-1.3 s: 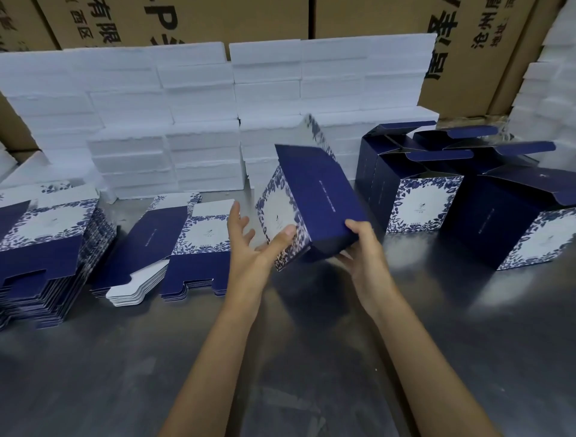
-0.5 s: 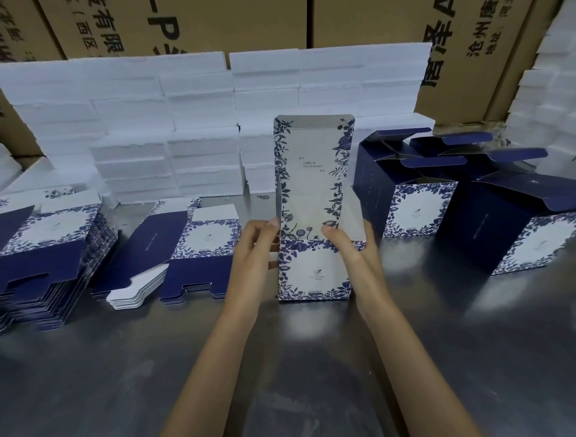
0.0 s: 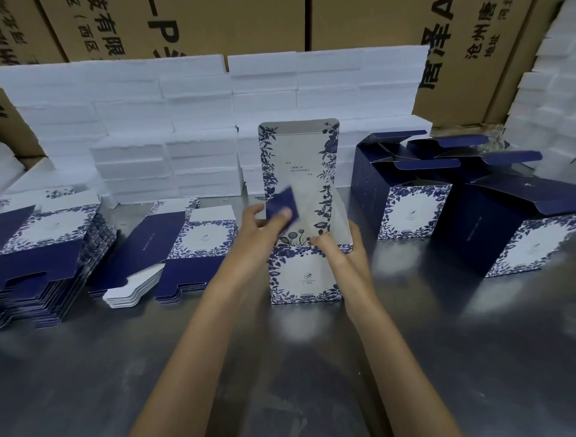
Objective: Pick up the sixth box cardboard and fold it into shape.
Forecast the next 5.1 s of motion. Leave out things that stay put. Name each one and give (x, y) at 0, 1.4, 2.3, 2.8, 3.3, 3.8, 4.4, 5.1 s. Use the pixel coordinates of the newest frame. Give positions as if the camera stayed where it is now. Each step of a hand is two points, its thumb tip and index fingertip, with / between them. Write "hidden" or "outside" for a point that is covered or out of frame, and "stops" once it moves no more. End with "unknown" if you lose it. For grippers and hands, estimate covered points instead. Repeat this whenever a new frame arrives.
navy and white floral cardboard box: (305, 258) (299, 269) (306, 286) (307, 290) (307, 292) (311, 291) (308, 292) (301, 275)
left hand: (289, 205)/(272, 203) (285, 211)/(281, 209) (292, 239)/(292, 224) (263, 241)/(281, 215) (276, 222)/(285, 217) (279, 225)/(292, 229) (259, 229)/(270, 226) (295, 272)/(295, 257)
right hand: (311, 239)/(326, 218) (336, 222)/(315, 230) (331, 220)/(355, 237) (337, 230)/(326, 220) (315, 225)/(308, 220) (303, 218)/(306, 233) (316, 212)/(319, 227) (302, 280)/(296, 253)

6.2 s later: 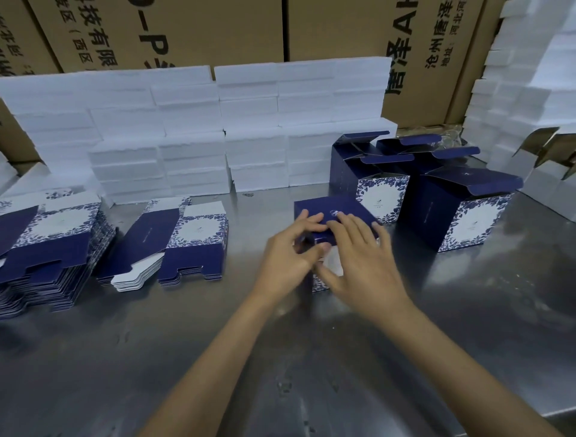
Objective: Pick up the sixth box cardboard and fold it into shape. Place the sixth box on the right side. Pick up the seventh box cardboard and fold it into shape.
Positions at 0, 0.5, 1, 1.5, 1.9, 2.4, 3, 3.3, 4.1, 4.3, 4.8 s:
navy and white floral cardboard box: (335, 239) (397, 221) (408, 213) (399, 215) stops
navy and white floral cardboard box: (173, 235) (173, 235) (173, 235) (173, 235) (171, 236) (167, 220) (245, 193) (283, 208) (273, 223) (266, 236) (276, 240)
left hand: (325, 247)/(327, 230) (391, 224)/(392, 210) (372, 215)/(371, 185) (201, 242)/(206, 224) (162, 255)/(126, 242) (127, 247)/(115, 229) (223, 214)/(218, 187) (262, 239)/(276, 217) (228, 238)/(224, 230) (217, 225)/(202, 219) (221, 221)/(231, 225)
right hand: (319, 261)/(331, 229) (381, 232)/(399, 211) (374, 214)/(384, 179) (235, 272)/(247, 238) (201, 252)/(221, 246) (215, 240)/(216, 218) (310, 210)/(285, 228) (319, 210)/(299, 215) (311, 232)/(302, 225) (305, 233)/(296, 232) (317, 226)/(307, 220)

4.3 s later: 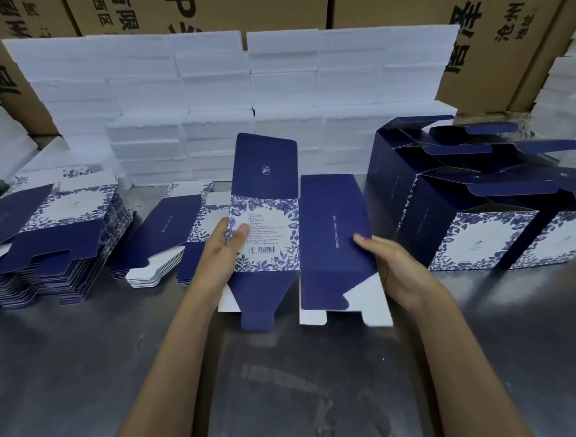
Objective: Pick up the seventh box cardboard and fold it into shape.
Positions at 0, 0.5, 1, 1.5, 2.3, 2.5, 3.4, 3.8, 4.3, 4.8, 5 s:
navy and white floral cardboard box: (300, 236) (312, 242) (312, 228) (307, 228) (309, 225) (309, 226) (311, 223) (309, 224) (312, 224) (313, 223) (302, 219)
left hand: (244, 220)/(227, 210) (249, 216)/(260, 222) (274, 245)/(269, 198) (292, 219)/(287, 207) (298, 239)/(290, 211) (295, 239)/(290, 212) (310, 270)/(298, 204) (300, 232)/(304, 223) (298, 229)/(300, 217) (293, 228)/(297, 215) (272, 219)/(274, 201)
right hand: (350, 237)/(336, 235) (362, 228)/(350, 220) (367, 215)/(351, 220) (325, 242)/(330, 214) (331, 263)/(353, 274) (329, 251)/(359, 265) (320, 232)/(326, 210) (312, 231)/(312, 221) (322, 232)/(318, 222) (327, 229)/(325, 206) (327, 227)/(359, 202)

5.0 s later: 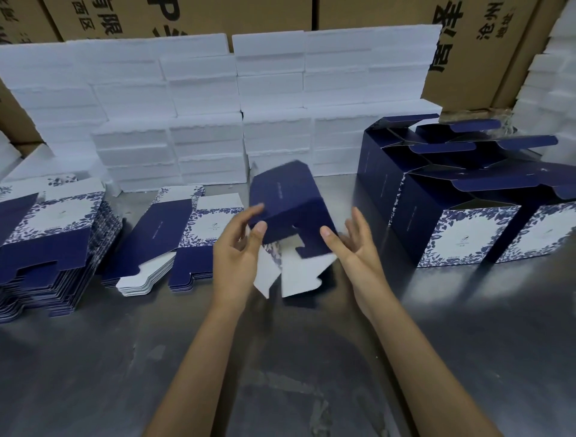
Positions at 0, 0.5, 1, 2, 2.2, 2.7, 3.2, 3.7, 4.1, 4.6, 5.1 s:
navy and white floral cardboard box: (292, 221) (307, 215) (284, 221) (298, 227) (301, 228) (305, 226) (307, 223) (300, 221) (307, 221) (312, 224) (313, 224)
left hand: (263, 223)/(264, 205) (295, 259)/(296, 256) (256, 221)/(246, 200) (296, 238)/(296, 224) (295, 232)/(299, 224) (283, 231)/(292, 222) (292, 247)/(300, 225) (303, 257)/(294, 244) (301, 253)/(284, 210) stops
right hand: (317, 228)/(348, 203) (325, 228)/(330, 194) (307, 240)/(305, 213) (305, 240)/(299, 222) (305, 237)/(302, 223) (319, 235)/(316, 220) (329, 234)/(331, 207) (345, 232)/(331, 218) (315, 250)/(330, 219) (322, 237)/(336, 223) (320, 238)/(338, 225)

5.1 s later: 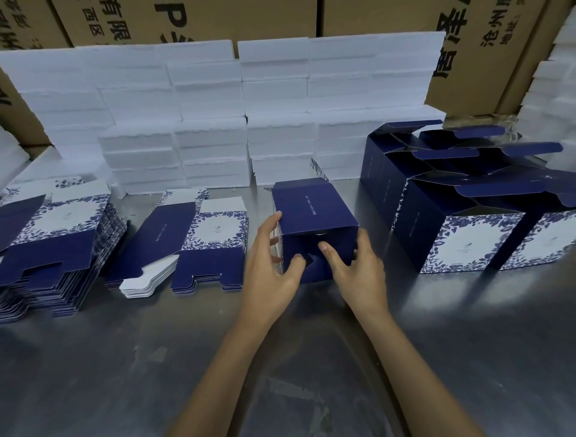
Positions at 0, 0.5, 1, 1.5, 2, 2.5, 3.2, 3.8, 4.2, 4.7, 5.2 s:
navy and white floral cardboard box: (315, 229) (306, 242) (312, 262) (317, 269) (316, 270) (316, 272) (321, 271) (321, 273) (318, 275) (322, 276) (326, 278)
left hand: (299, 255)/(283, 213) (296, 238)/(242, 212) (268, 231)/(259, 230) (286, 233)/(272, 246) (273, 223)/(266, 238) (271, 207)/(262, 216) (286, 214)/(281, 207) (292, 219)/(278, 209) (287, 217)/(286, 203) (300, 206)/(308, 208) (293, 205)/(299, 214)
right hand: (322, 242)/(340, 230) (342, 223)/(332, 232) (355, 216)/(359, 191) (324, 254)/(345, 189) (329, 252)/(338, 192) (324, 245)/(341, 194) (344, 236)/(377, 244) (344, 215)/(369, 221) (350, 212)/(340, 205) (321, 208)/(316, 210) (326, 206)/(331, 221)

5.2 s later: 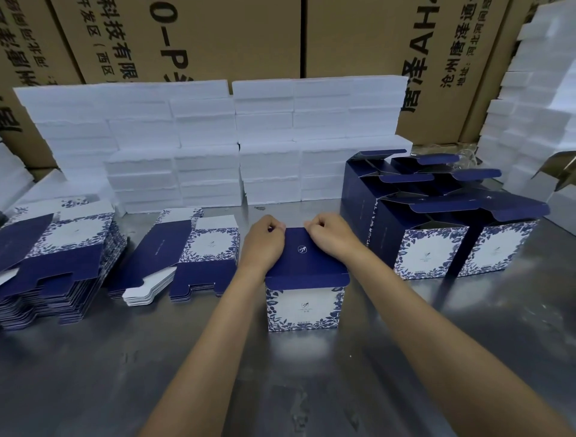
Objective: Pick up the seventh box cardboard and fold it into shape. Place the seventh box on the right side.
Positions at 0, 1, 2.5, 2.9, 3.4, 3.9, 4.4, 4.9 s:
navy and white floral cardboard box: (306, 283) (304, 270) (310, 263) (326, 218) (332, 191) stops
navy and white floral cardboard box: (184, 248) (184, 248) (184, 248) (184, 248) (184, 248) (184, 248) (184, 248) (214, 221)
left hand: (279, 221)/(284, 229) (300, 261)/(298, 247) (292, 260)/(297, 246) (313, 215)/(317, 203) (316, 185)/(322, 177) (282, 227)/(279, 202) (213, 250)/(215, 229) (179, 250)/(176, 229)
right hand: (307, 222)/(311, 235) (313, 264)/(300, 241) (335, 266)/(324, 244) (323, 239)/(334, 201) (329, 218)/(335, 177) (281, 247)/(286, 220) (228, 266)/(233, 259) (249, 239)/(249, 232)

